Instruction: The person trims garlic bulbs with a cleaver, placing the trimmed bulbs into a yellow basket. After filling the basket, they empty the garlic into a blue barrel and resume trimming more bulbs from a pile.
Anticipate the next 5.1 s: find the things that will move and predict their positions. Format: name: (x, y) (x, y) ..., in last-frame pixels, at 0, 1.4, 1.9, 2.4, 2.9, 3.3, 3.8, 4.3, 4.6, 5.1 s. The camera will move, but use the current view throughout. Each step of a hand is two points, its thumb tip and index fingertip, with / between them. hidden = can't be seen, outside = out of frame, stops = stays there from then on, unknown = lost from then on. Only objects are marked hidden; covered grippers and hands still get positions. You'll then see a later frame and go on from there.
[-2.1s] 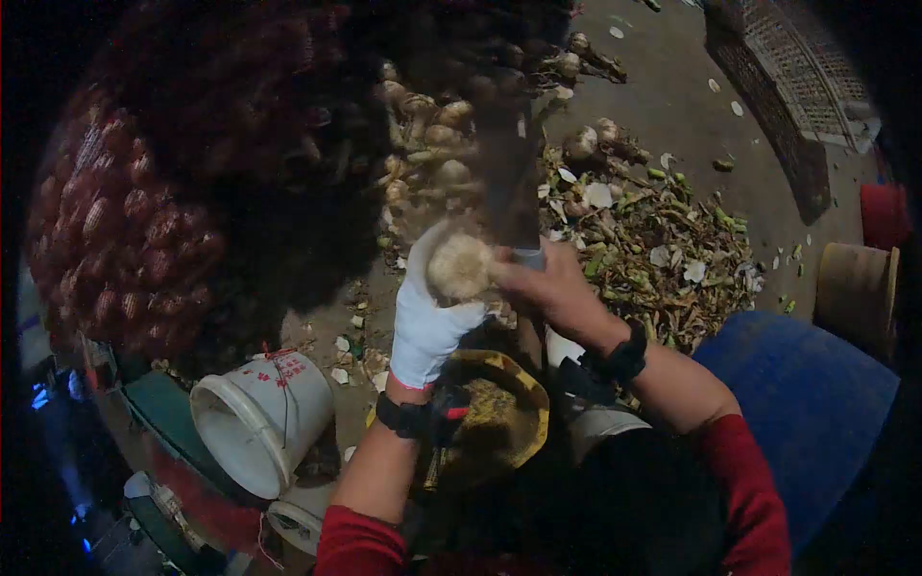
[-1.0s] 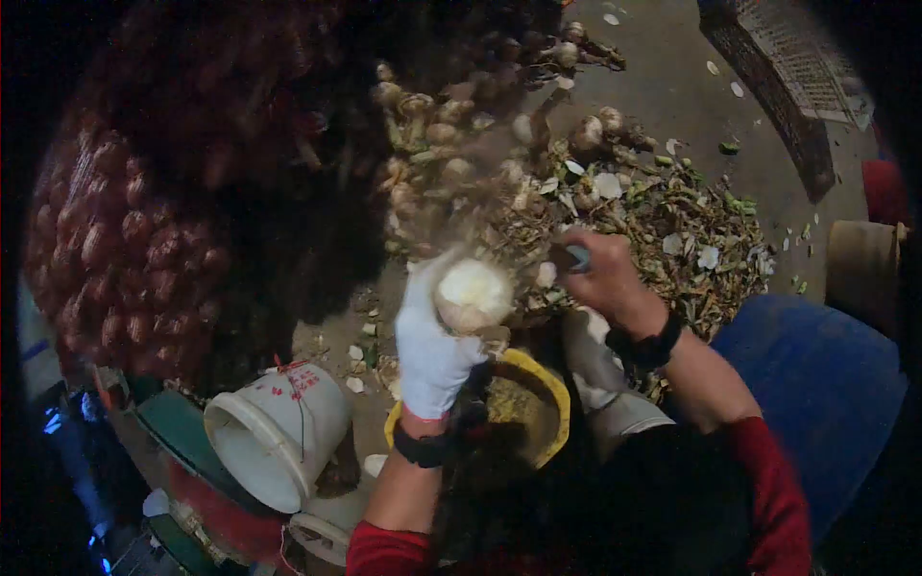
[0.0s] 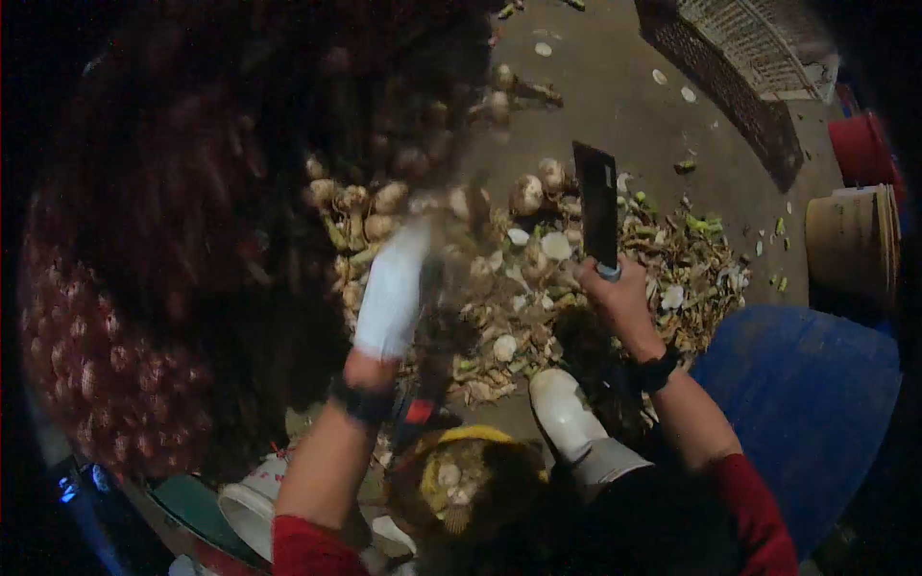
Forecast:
steel cleaver: (598, 204) (432, 416) (480, 272) (509, 261) (532, 239) (431, 365) (442, 388) (497, 265) (540, 236) (553, 203)
garlic bulb: hidden (428, 377) (438, 365) (461, 497) hidden hidden hidden hidden hidden hidden
garlic bulb: hidden hidden hidden hidden hidden (435, 323) (432, 347) (425, 354) (461, 470) hidden
left hand: (442, 241)/(463, 251) (448, 394)/(418, 345) (466, 385)/(409, 325) (441, 453)/(436, 433) (443, 251)/(441, 214) (464, 343)/(435, 295) (456, 363)/(428, 324) (451, 368)/(408, 319) (467, 454)/(459, 425) (489, 292)/(472, 239)
right hand: (582, 268)/(585, 269) (511, 383)/(510, 369) (489, 382)/(479, 350) (530, 322)/(531, 304) (537, 306)/(541, 293) (515, 361)/(506, 337) (512, 363)/(504, 344) (521, 337)/(521, 317) (542, 306)/(549, 293) (532, 268)/(538, 269)

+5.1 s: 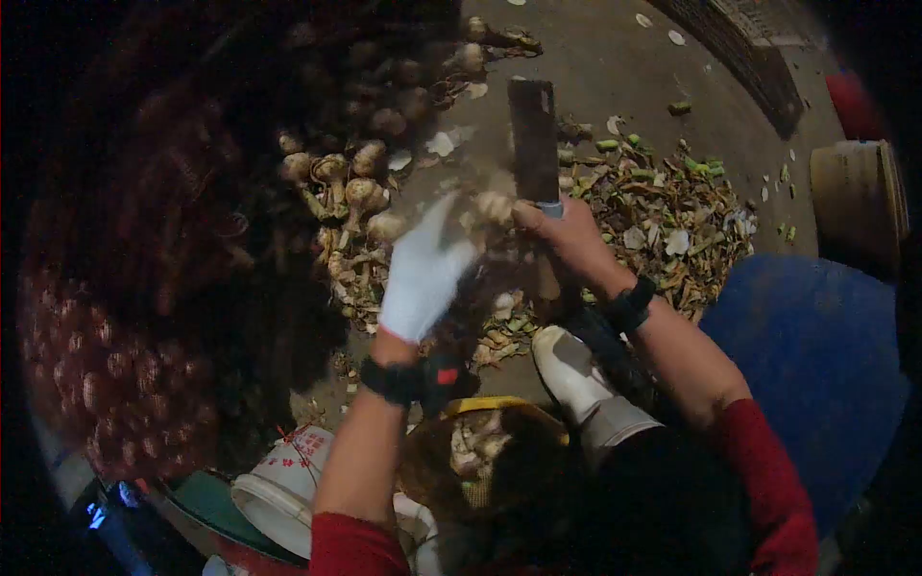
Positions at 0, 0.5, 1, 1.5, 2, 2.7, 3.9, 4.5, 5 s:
steel cleaver: (534, 144) (426, 301) (437, 335) (468, 218) (628, 125) (461, 240) (411, 390) (424, 313) (478, 233)
garlic bulb: (487, 213) (443, 265) (438, 282) (418, 294) hidden hidden hidden hidden hidden
large garlic bulb: (510, 142) (510, 142) (510, 142) (510, 142) (510, 142) (433, 271) (424, 317) (415, 327) hidden
left hand: (472, 244)/(450, 190) (473, 282)/(442, 238) (464, 323)/(440, 276) (443, 310)/(405, 261) (523, 151)/(493, 119) (455, 296)/(405, 245) (439, 342)/(401, 292) (424, 328)/(392, 286) (419, 343)/(406, 320)
right hand: (517, 215)/(525, 216) (520, 296)/(502, 266) (522, 286)/(510, 265) (526, 276)/(527, 258) (595, 181)/(602, 185) (476, 277)/(472, 248) (498, 340)/(481, 316) (473, 320)/(453, 296) (512, 278)/(511, 259)

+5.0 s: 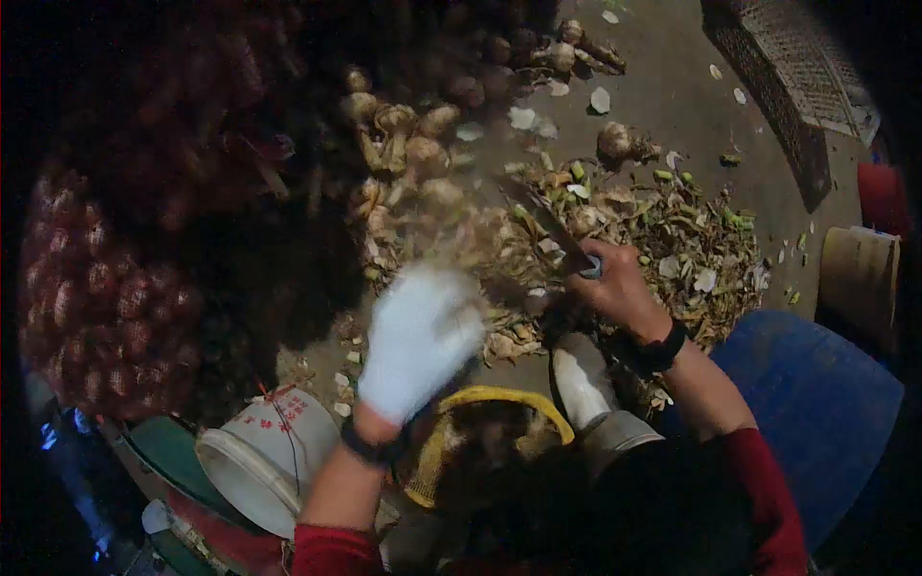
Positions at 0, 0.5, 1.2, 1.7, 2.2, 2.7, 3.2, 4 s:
steel cleaver: (550, 225) (591, 157) (479, 334) (569, 212) (582, 219) (578, 199) (478, 295) (565, 266)
garlic bulb: (439, 194) (503, 222) (491, 280) (505, 292) (509, 415) hidden hidden hidden
garlic bulb: (425, 154) (425, 154) (425, 154) (425, 154) (425, 154) (452, 162) (503, 237) (504, 308)
left hand: (481, 320)/(470, 294) (516, 235)/(489, 176) (519, 309)/(501, 270) (547, 311)/(490, 250) (509, 395)/(502, 344) (465, 173)/(439, 144) (522, 256)/(500, 205) (537, 306)/(483, 246)
right hand: (575, 276)/(577, 258) (558, 230)/(558, 226) (574, 328)/(570, 299) (585, 276)/(583, 257) (586, 284)/(586, 267) (580, 260)/(580, 248) (578, 307)/(579, 274) (601, 252)/(598, 230)

